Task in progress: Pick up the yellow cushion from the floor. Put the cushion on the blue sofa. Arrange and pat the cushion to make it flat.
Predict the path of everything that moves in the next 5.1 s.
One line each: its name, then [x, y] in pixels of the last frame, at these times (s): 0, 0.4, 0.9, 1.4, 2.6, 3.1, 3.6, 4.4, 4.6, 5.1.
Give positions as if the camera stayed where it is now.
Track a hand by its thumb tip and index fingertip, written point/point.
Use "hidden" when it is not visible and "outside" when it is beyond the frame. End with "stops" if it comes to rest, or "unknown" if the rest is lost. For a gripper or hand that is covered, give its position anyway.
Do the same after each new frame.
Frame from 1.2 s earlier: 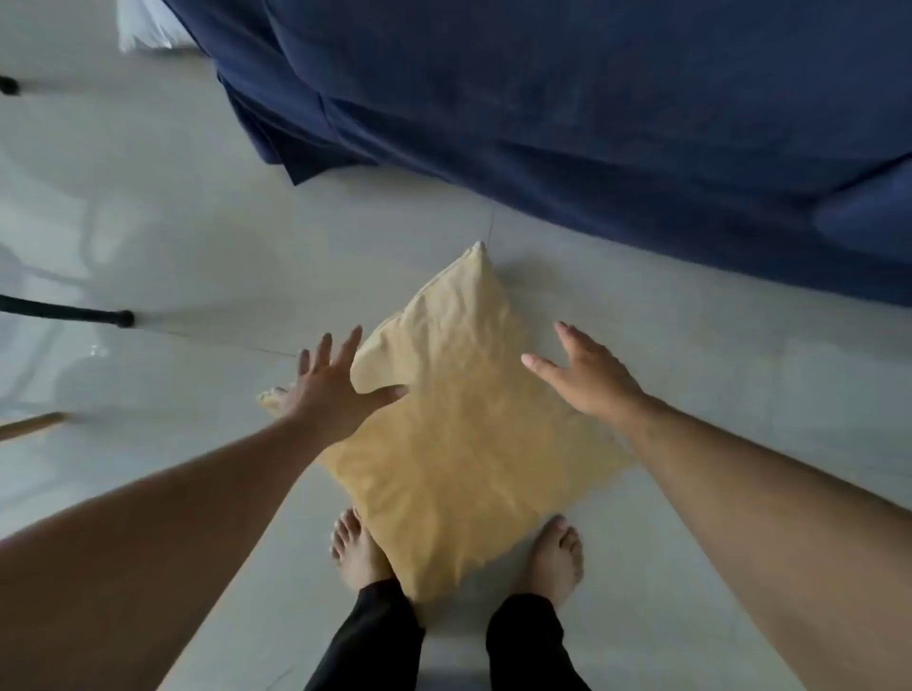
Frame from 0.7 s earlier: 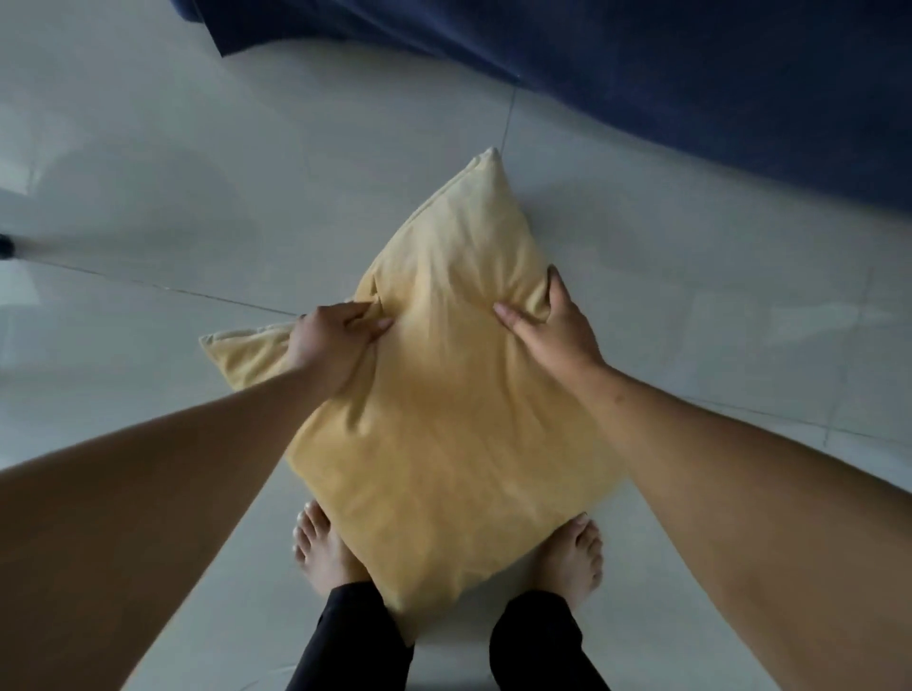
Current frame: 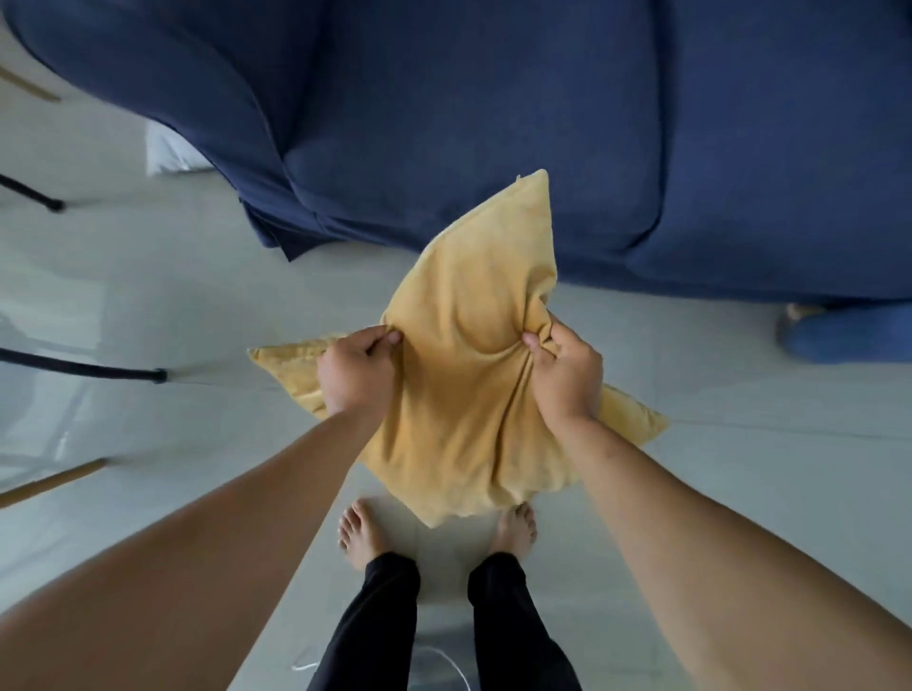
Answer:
yellow cushion: [459, 373] outside hidden outside outside outside outside outside outside outside
left hand: [388, 332]/[393, 326] outside unknown
right hand: [526, 336]/[535, 356] outside unknown

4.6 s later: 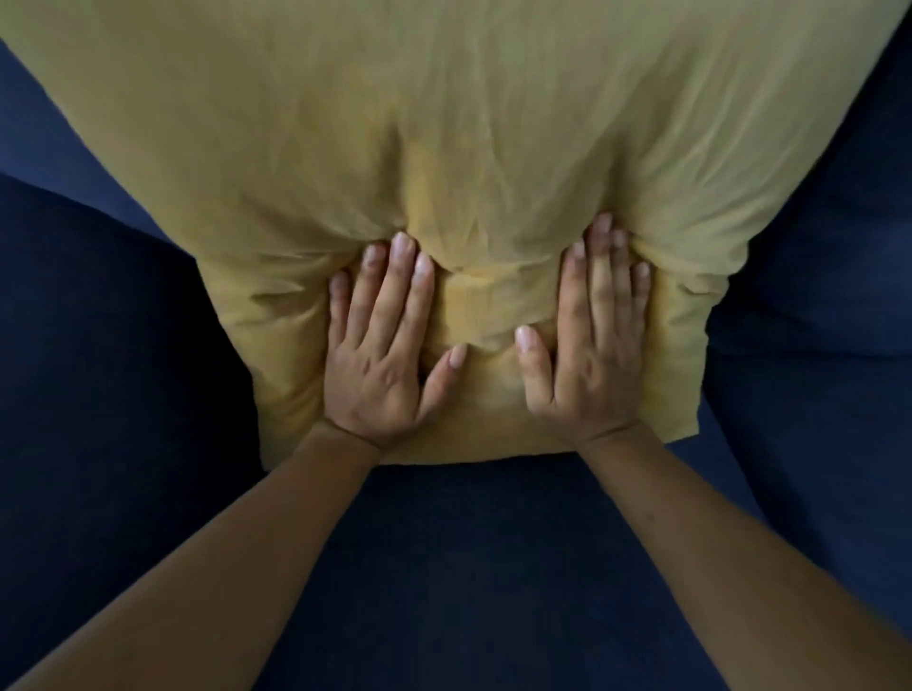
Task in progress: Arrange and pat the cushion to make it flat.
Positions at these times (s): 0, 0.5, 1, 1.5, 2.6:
yellow cushion: [470, 178] [483, 178] [481, 119] [489, 96] [467, 43]
left hand: [457, 337]/[420, 252] [461, 305]/[444, 228] [443, 230]/[406, 79] [418, 114]/outside outside
right hand: [531, 316]/[587, 238] [521, 292]/[558, 223] [576, 130]/outside outside outside

